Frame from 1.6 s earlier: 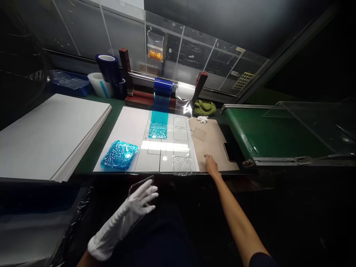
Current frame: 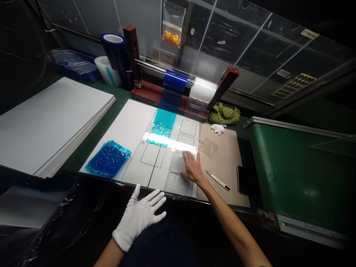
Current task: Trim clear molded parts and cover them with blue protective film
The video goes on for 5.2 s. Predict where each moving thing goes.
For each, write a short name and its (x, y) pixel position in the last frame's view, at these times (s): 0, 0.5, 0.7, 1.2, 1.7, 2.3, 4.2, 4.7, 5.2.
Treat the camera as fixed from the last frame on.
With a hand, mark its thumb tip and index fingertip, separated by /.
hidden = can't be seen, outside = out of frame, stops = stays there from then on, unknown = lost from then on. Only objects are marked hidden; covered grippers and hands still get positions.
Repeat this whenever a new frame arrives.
clear molded plastic plate: (209, 148) (208, 146) (206, 143) (180, 167) (144, 209) (116, 210) (125, 206) hidden hidden
left hand: (142, 188)/(161, 189) (144, 184)/(162, 184) (144, 186)/(161, 183) (168, 218)/(152, 174) (133, 239)/(128, 199) (111, 248)/(117, 208) (114, 213)/(136, 198) unknown
right hand: (182, 171)/(183, 152) (202, 143)/(207, 136) (203, 137)/(204, 136) (194, 173)/(190, 173) (158, 207)/(152, 202) (119, 221)/(123, 223) outside/(265, 262) (226, 198)/(225, 197) (216, 176)/(212, 175)

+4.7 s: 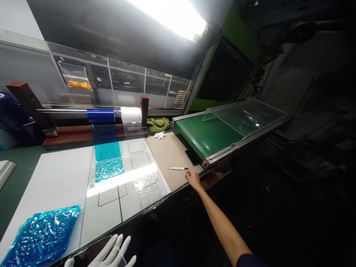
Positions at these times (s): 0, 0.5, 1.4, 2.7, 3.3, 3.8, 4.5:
clear molded plastic plate: hidden hidden outside outside (101, 242) (134, 199) (141, 160)
white-handled trimming knife: (179, 168) (174, 166) outside (160, 221) (182, 165) stops
right hand: (185, 174)/(185, 174) (173, 165)/(171, 167) outside (142, 255)/(149, 239) (156, 196)/(157, 176) (131, 224)/(129, 190) (149, 163)/(144, 148)

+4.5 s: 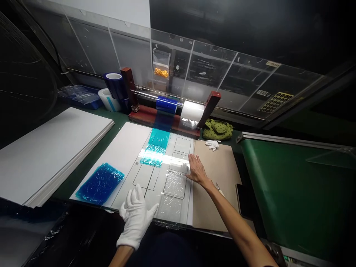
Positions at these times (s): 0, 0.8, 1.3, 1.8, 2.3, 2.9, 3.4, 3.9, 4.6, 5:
white-handled trimming knife: (221, 191) (221, 191) (221, 191) (221, 191) (221, 191) (221, 191) (221, 191) (223, 193) (177, 192) (191, 197)
blue protective film strip: (157, 143) (157, 143) (156, 145) (155, 146) (152, 156) (148, 171) (148, 167) stops
right hand: (186, 173)/(188, 155) (188, 164)/(188, 153) unknown

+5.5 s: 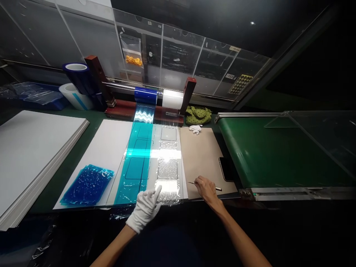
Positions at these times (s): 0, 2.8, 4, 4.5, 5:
clear molded plastic plate: (168, 191) (137, 166) hidden hidden hidden
white-handled trimming knife: (205, 186) (196, 174) (197, 176) (197, 180) (170, 177)
right hand: (197, 182)/(195, 185) (189, 171)/(189, 171) (191, 172)/(191, 176) (191, 176)/(192, 179) (166, 174)/(162, 174)

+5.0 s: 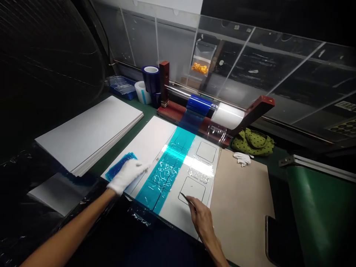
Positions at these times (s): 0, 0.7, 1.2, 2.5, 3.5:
white-handled trimming knife: (192, 205) (162, 189) (195, 222) (171, 163) (180, 198)
left hand: (150, 165)/(145, 172) (134, 206)/(137, 206) (128, 211)/(130, 216) (160, 170)/(158, 164) (154, 186)/(156, 182)
right hand: (191, 203)/(185, 198) (156, 186)/(153, 186) (188, 213)/(184, 210) (164, 159)/(163, 160) (175, 196)/(171, 191)

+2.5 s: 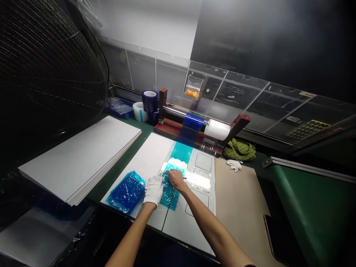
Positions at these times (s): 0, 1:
white-handled trimming knife: (175, 177) (189, 211)
left hand: (165, 184)/(163, 179) (162, 203)/(163, 198)
right hand: (169, 173)/(167, 174) (184, 209)/(179, 204)

